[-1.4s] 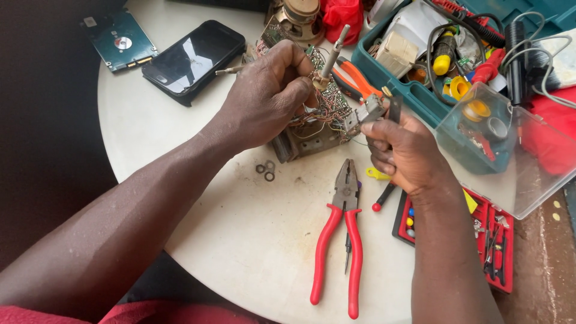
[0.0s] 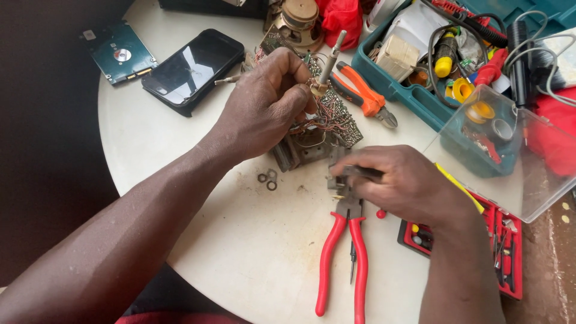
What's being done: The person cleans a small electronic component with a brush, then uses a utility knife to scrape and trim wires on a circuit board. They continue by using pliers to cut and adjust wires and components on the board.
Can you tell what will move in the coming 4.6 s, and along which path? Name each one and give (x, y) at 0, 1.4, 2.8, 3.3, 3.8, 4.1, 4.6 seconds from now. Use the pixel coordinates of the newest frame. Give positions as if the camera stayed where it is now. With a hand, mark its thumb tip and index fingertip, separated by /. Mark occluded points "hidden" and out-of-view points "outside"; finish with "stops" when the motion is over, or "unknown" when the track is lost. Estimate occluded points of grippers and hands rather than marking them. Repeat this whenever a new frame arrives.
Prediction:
opened car radio with circuit board: (308, 112) (303, 117) (304, 117) (322, 119) stops
utility knife blade: (362, 172) hidden (390, 150) (321, 167) (328, 163) (320, 160) (319, 153)
small metal tuner component: (339, 176) (359, 156) (352, 161) hidden hidden hidden hidden
right hand: (362, 182)/(333, 175) (367, 146)/(365, 166) (358, 150)/(359, 144) (333, 167)/(318, 146) (347, 163)/(325, 135) (333, 157)/(323, 144) (336, 143)/(330, 147)

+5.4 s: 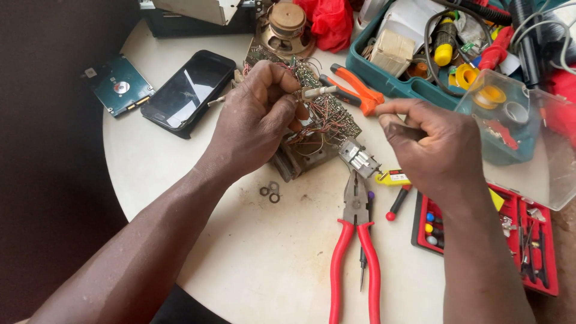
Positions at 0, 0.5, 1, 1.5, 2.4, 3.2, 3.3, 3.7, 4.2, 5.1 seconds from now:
opened car radio with circuit board: (304, 121) (304, 119) (303, 120) (304, 119) (305, 119) (302, 120) (301, 121) (303, 120) (305, 118) (294, 111)
utility knife blade: (407, 132) (326, 155) (342, 150) (362, 144) hidden (387, 136) (395, 131) (400, 120) (385, 100) (397, 101)
left hand: (287, 100)/(295, 94) (285, 101)/(293, 95) (286, 100)/(292, 95) (290, 100)/(293, 96) (291, 101)/(298, 89) (297, 106)/(305, 96) (297, 106)/(304, 96) (297, 108)/(305, 98) (310, 121)/(314, 102) (337, 164)/(337, 153)
right hand: (383, 121)/(376, 111) (331, 147)/(319, 144) (343, 145)/(345, 145) (338, 145)/(335, 147) (358, 138)/(354, 137) (359, 127)/(348, 131) (365, 125)/(357, 118) (366, 121)/(369, 102) (358, 101)/(358, 93) (403, 106)/(402, 98)

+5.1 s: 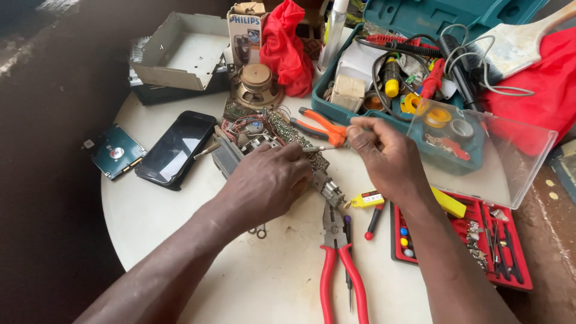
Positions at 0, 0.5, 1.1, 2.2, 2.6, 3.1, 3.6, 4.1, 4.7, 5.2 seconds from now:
opened car radio with circuit board: (268, 146) (268, 146) (278, 160) (287, 161) (287, 160) (269, 143) stops
utility knife blade: (344, 129) (350, 127) hidden (322, 151) (318, 151) (275, 200) (239, 199) (257, 175) (260, 171) (262, 166)
left hand: (305, 186)/(305, 177) (301, 180)/(299, 175) (300, 159)/(306, 156) (298, 156)/(308, 154) (303, 159)/(311, 157) (274, 199)/(283, 174) (244, 216)/(237, 182) (242, 228)/(249, 205) (200, 206)/(207, 191) (202, 195)/(211, 175)
right hand: (350, 132)/(352, 125) (363, 138)/(350, 152) (334, 154)/(319, 143) (331, 162)/(326, 146) (319, 158)/(316, 141) (283, 199)/(288, 176) (270, 194)/(272, 181) (289, 178)/(285, 166) (290, 172)/(287, 168) (289, 173)/(286, 155)

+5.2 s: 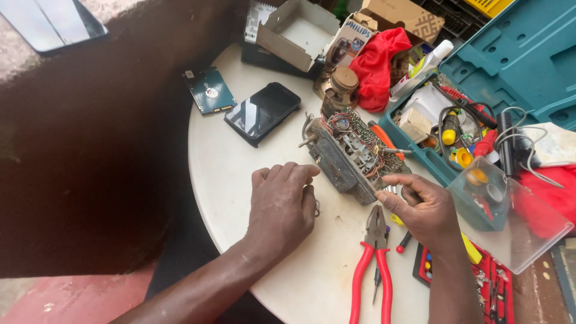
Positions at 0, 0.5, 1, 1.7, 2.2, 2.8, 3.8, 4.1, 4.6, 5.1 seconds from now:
opened car radio with circuit board: (353, 155) (353, 155) (343, 152) (348, 151) (351, 153) (358, 153) (376, 165) (370, 167) (381, 170) (381, 168)
utility knife blade: (407, 194) (441, 188) (457, 194) (428, 235) (444, 227) stops
red-handled pliers: (373, 257) (373, 257) (373, 257) (373, 257) (368, 251) (358, 252) (332, 233) (331, 234) (342, 244) (340, 251)
left hand: (306, 190)/(316, 174) (299, 139)/(300, 135) (313, 133)/(322, 120) (325, 138)/(329, 133) (321, 136)/(328, 135) (325, 144)/(323, 137) (346, 161)/(339, 157) (341, 165)/(337, 157) (352, 172)/(344, 169) (353, 172)/(346, 173)
right hand: (381, 199)/(386, 182) (411, 182)/(423, 164) (423, 198)/(429, 182) (399, 239)/(411, 223) (380, 268)/(389, 257) (377, 279)/(349, 250) (358, 303)/(339, 239) (370, 298)/(344, 240) (381, 313)/(351, 254) (349, 309)/(334, 260)

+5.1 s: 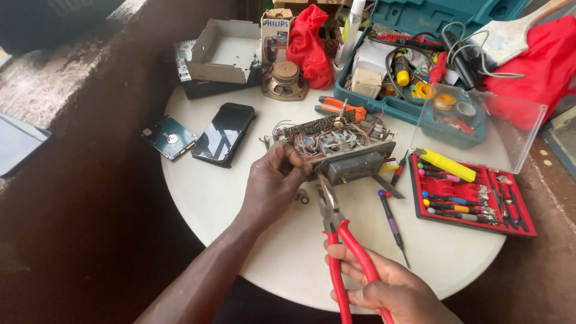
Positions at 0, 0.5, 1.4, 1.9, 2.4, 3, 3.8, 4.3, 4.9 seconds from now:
red-handled pliers: (338, 238) (357, 235) (360, 229) (360, 234) (359, 228) (359, 229) (356, 227) (365, 224) (363, 239)
left hand: (308, 165)/(300, 170) (320, 173)/(312, 182) (321, 176)/(317, 180) (324, 171)/(315, 175) (321, 170)/(314, 174) (321, 171)/(313, 175) (318, 169)/(310, 173) (316, 169)/(307, 173) (329, 174)/(313, 179)
right hand: (351, 294)/(327, 252) (373, 278)/(352, 240) (379, 257)/(350, 242) (373, 265)/(355, 237) (380, 251)/(344, 233) (367, 239)/(345, 235) (376, 237)/(345, 234) (387, 235)/(357, 231) (374, 263)/(348, 241)

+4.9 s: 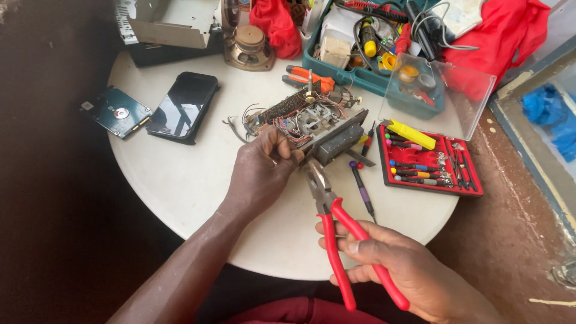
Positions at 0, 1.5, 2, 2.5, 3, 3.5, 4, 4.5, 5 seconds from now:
opened car radio with circuit board: (313, 124) (304, 127) (303, 124) (301, 118) (288, 120) (282, 117) (267, 115) (289, 95) (302, 90)
red-handled pliers: (333, 218) (332, 211) (333, 205) (328, 218) (341, 209) (343, 201) stops
left hand: (297, 154)/(281, 160) (292, 153)/(278, 160) (288, 156)/(282, 160) (276, 139)/(271, 147) (243, 136)/(237, 135) (245, 140)/(245, 164) (244, 142)/(236, 146) (251, 107)/(241, 102) (254, 92)/(253, 95)
right hand: (345, 242)/(319, 221) (345, 217)/(319, 213) (334, 221)/(348, 234) (342, 232)/(340, 240) (349, 220)/(337, 221) (341, 210)/(350, 225) (271, 158)/(277, 115) (258, 144)/(282, 116) (261, 143)/(290, 112)

